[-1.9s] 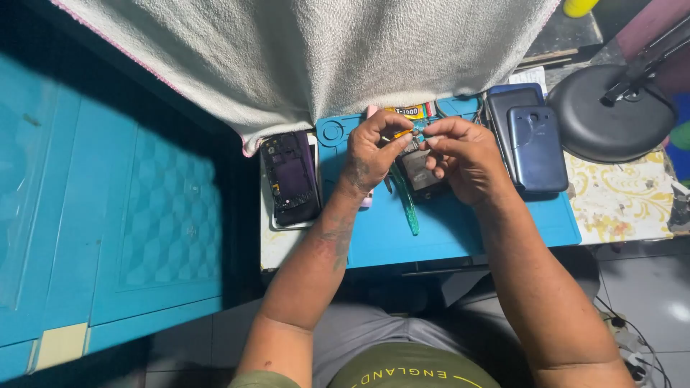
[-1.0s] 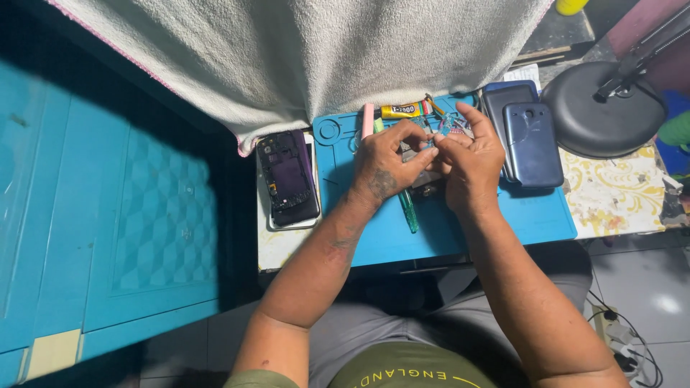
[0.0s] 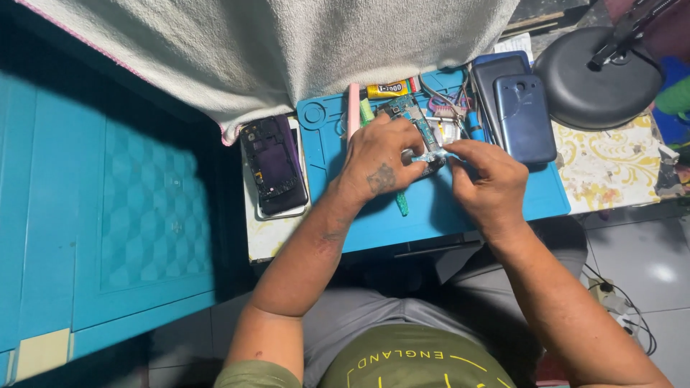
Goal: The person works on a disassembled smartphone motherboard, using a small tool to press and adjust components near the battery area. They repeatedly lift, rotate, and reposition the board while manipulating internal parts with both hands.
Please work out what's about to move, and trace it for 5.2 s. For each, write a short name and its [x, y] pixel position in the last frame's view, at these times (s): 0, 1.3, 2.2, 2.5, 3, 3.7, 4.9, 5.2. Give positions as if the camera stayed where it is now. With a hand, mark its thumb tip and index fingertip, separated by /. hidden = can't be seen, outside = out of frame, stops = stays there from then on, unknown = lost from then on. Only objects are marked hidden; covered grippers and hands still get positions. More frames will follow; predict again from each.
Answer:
left hand: [428, 163]/[420, 155] [421, 164]/[415, 146] [418, 174]/[413, 147] [418, 173]/[412, 145] [418, 165]/[417, 137] [420, 155]/[431, 131] [417, 152]/[427, 132] [416, 151]/[425, 134]
right hand: [452, 157]/[445, 147] [451, 168]/[440, 170] [449, 169]/[443, 171] [444, 171]/[442, 168] [436, 171]/[440, 167] [440, 166]/[443, 166] [444, 160]/[435, 157] [443, 163]/[434, 159]

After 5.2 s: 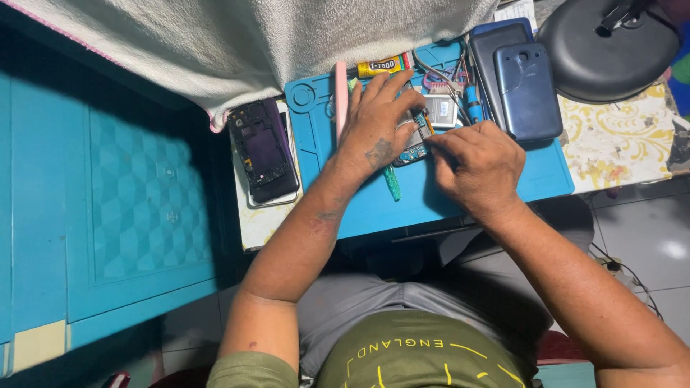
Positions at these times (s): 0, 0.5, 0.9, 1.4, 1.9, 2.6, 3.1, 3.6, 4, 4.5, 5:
right hand: [440, 143]/[430, 138] [439, 143]/[429, 139] [437, 143]/[429, 139] [438, 144]/[430, 141] [443, 148]/[426, 138] [447, 154]/[428, 142] [446, 153]/[427, 144] [445, 154]/[423, 145] [442, 160]/[420, 145] [442, 153]/[420, 144] [446, 157]/[421, 146]

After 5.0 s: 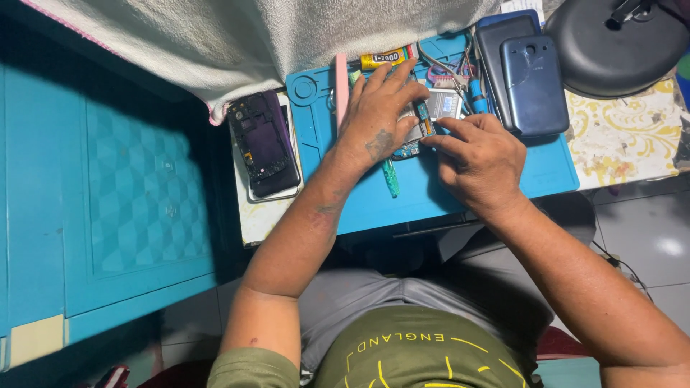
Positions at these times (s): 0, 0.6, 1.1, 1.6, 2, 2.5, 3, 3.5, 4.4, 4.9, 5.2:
long pink tool: [342, 96] [342, 96] [342, 96] [320, 110] stops
right hand: [449, 151]/[424, 140] [433, 145]/[429, 136] [422, 147]/[427, 131] [426, 145]/[429, 129] [429, 145]/[432, 129] [429, 145]/[431, 130] [427, 150]/[430, 111] [426, 148]/[432, 110] [424, 151]/[426, 111] [424, 151]/[428, 112] [424, 151]/[431, 121]

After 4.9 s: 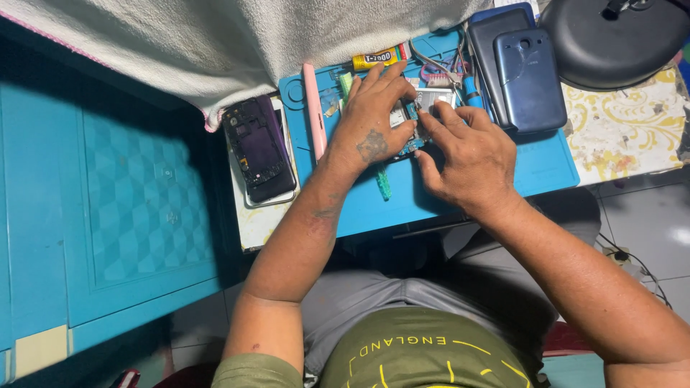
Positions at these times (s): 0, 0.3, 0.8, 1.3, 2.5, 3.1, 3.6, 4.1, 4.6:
left hand: [406, 126]/[412, 104] [409, 125]/[411, 105] [411, 126]/[410, 104] [408, 127]/[412, 103] [424, 157]/[424, 64] [417, 162]/[416, 63] [411, 155]/[415, 62] [416, 159]/[416, 61] [413, 165]/[419, 67]
right hand: [419, 151]/[422, 111] [418, 152]/[425, 121] [419, 152]/[419, 126] [416, 149]/[417, 132] [429, 149]/[428, 114] [435, 150]/[422, 137] [450, 148]/[434, 132] [447, 159]/[423, 142] [454, 150]/[432, 134]

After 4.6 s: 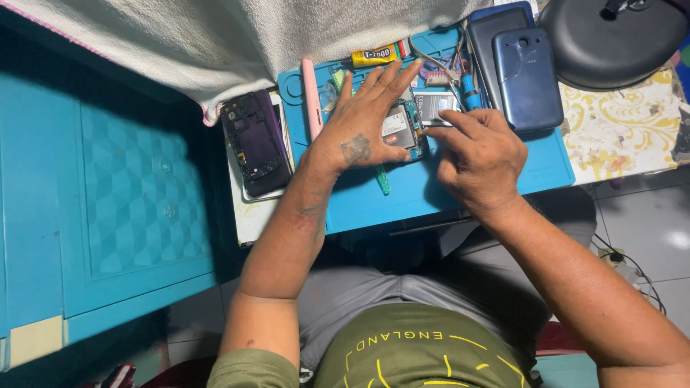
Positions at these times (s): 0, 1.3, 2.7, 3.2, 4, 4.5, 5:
opened smartphone with exposed motherboard: [398, 116] [398, 118] [398, 115] [399, 114] [398, 114] [402, 108] [427, 76]
left hand: [411, 162]/[419, 64] [409, 161]/[416, 100] [412, 159]/[413, 62] [415, 164]/[412, 65] [414, 164]/[401, 59] [416, 158]/[400, 52] [394, 90]/[346, 25]
right hand: [452, 148]/[430, 131] [448, 148]/[422, 125] [429, 121]/[427, 58] [438, 125]/[430, 63] [424, 129]/[425, 59] [428, 128]/[450, 57] [444, 104]/[496, 37]

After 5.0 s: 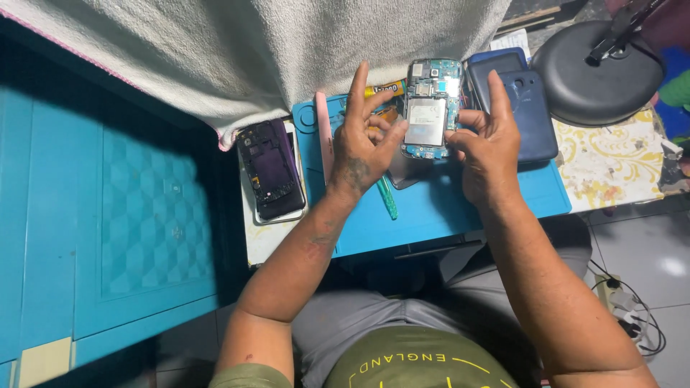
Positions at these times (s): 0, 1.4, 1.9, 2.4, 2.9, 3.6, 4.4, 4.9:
opened smartphone with exposed motherboard: [432, 109] [412, 96] [413, 98] [410, 98] [409, 100] stops
left hand: [405, 122]/[362, 64] [409, 140]/[377, 70] [408, 141]/[380, 71] [410, 139]/[377, 70] [409, 145]/[370, 69] stops
right hand: [449, 135]/[495, 77] [422, 143]/[440, 89] [423, 143]/[440, 90] [423, 141]/[438, 90] [421, 141]/[434, 93] stops

